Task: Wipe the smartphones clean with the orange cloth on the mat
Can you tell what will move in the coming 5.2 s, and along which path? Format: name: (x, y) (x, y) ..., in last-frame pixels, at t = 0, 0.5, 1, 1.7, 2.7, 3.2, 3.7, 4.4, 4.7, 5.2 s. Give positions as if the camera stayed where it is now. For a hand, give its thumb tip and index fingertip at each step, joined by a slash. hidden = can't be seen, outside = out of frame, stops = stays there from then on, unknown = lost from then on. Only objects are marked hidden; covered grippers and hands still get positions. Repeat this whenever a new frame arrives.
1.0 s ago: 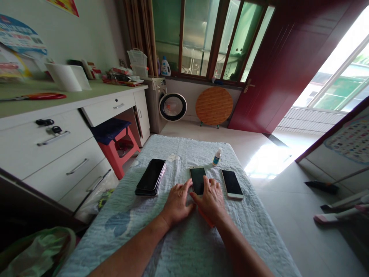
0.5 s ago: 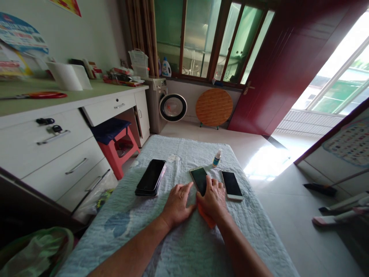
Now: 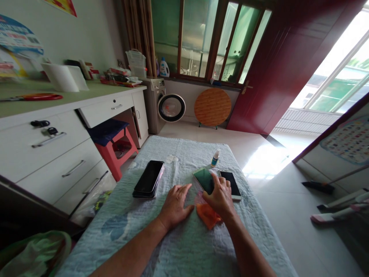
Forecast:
white-framed smartphone: (208, 183) (231, 181) stops
orange cloth: (209, 215) (209, 215) (209, 215) (209, 215) (206, 213) (201, 204) (201, 203) (201, 203) (198, 200) (201, 196)
black smartphone: (149, 176) (149, 176) (149, 176) (149, 176) (151, 174) (151, 175) (152, 173) (151, 174) (151, 174) (175, 181)
left hand: (192, 206)/(192, 185) (190, 205)/(192, 186) (189, 204)/(192, 186) (189, 204)/(193, 186) (158, 177)/(150, 166) (157, 177)/(147, 167) (156, 177)/(147, 164) (154, 175)/(148, 167) (155, 176)/(147, 164) (175, 188)/(173, 171)
right hand: (206, 191)/(212, 175) (228, 185)/(238, 176) (226, 186)/(237, 178) (225, 188)/(234, 179) (205, 211)/(205, 210) (199, 198)/(200, 201) (196, 214)/(195, 199) (199, 204)/(196, 202) (200, 202)/(196, 200) (201, 197)/(201, 196)

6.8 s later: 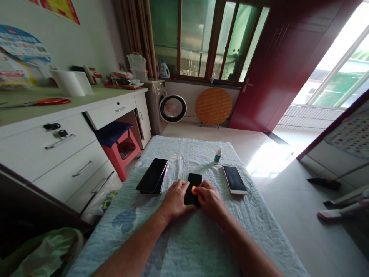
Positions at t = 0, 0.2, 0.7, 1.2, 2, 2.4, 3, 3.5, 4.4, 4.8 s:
orange cloth: (194, 190) (199, 183) (192, 199) (199, 186) (201, 181) (199, 181) (202, 178) (199, 174) (202, 173) (190, 172)
right hand: (200, 194)/(194, 196) (204, 186)/(197, 184) (194, 201)/(192, 209) (203, 187)/(198, 189) (202, 186)/(197, 187) (200, 187)/(195, 188) (203, 183)/(197, 182) (201, 176)/(196, 179) (203, 176)/(198, 177) (191, 177)/(187, 180)

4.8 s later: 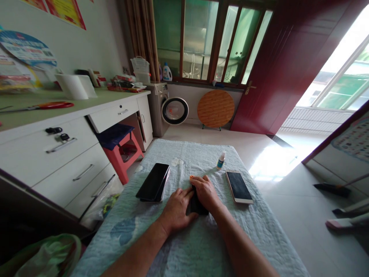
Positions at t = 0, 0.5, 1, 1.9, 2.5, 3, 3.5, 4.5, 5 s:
orange cloth: (192, 178) (202, 179) (196, 187) (194, 180) (199, 183) (198, 183) (204, 181) (202, 181) (201, 181)
right hand: (194, 184)/(189, 187) (204, 183)/(197, 182) (201, 190)/(195, 193) (197, 184)/(190, 185) (203, 186)/(196, 188) (203, 189)/(194, 188) (207, 184)/(200, 183) stops

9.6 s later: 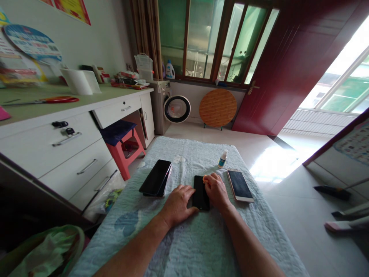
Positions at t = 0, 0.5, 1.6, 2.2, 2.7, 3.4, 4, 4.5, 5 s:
orange cloth: (205, 179) (204, 178) (199, 182) (206, 177) (196, 175) (209, 178) (204, 178) (198, 180) (200, 178)
right hand: (208, 182)/(203, 183) (207, 181)/(202, 181) (202, 186)/(197, 186) (208, 178)/(203, 179) (196, 178)/(193, 181) (211, 179)/(208, 180) (207, 181)/(202, 181) (201, 184)/(197, 186) (200, 183)/(198, 185)

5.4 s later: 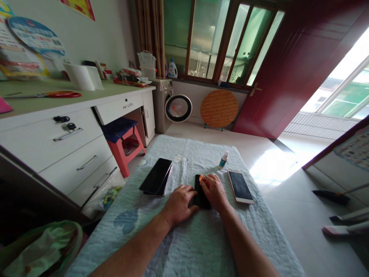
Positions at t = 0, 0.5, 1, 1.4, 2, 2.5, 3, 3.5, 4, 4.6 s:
right hand: (202, 181)/(201, 185) (202, 182)/(200, 186) (202, 182)/(200, 185) (201, 181)/(200, 185) (201, 182)/(200, 186) (201, 182)/(200, 186) (200, 184)/(199, 190) (202, 181)/(199, 183) (201, 180)/(194, 177) (201, 177)/(196, 178)

